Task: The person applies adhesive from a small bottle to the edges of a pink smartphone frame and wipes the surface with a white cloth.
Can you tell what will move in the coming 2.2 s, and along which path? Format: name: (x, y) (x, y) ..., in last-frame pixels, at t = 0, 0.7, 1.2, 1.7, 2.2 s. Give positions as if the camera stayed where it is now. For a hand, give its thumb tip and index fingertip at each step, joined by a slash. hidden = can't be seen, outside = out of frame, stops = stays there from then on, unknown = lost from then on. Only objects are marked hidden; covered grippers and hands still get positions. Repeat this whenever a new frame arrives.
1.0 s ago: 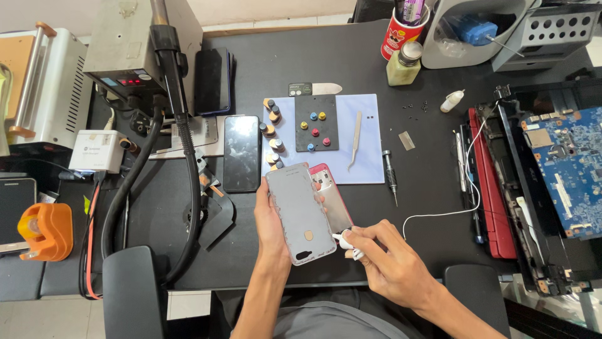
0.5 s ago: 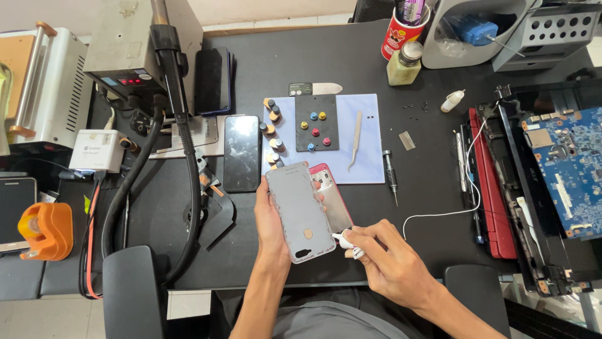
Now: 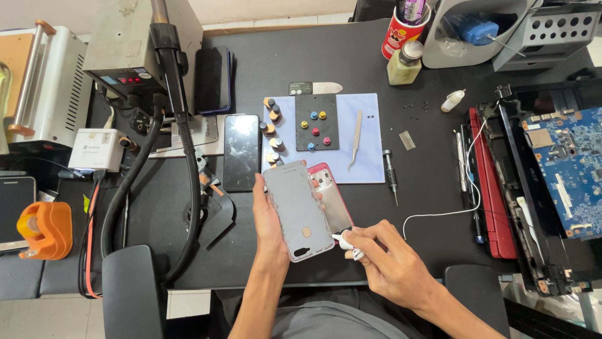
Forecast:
left hand: (259, 175)/(304, 163) (256, 170)/(302, 160) (253, 169)/(302, 159) (245, 167)/(298, 152) (241, 168)/(296, 148)

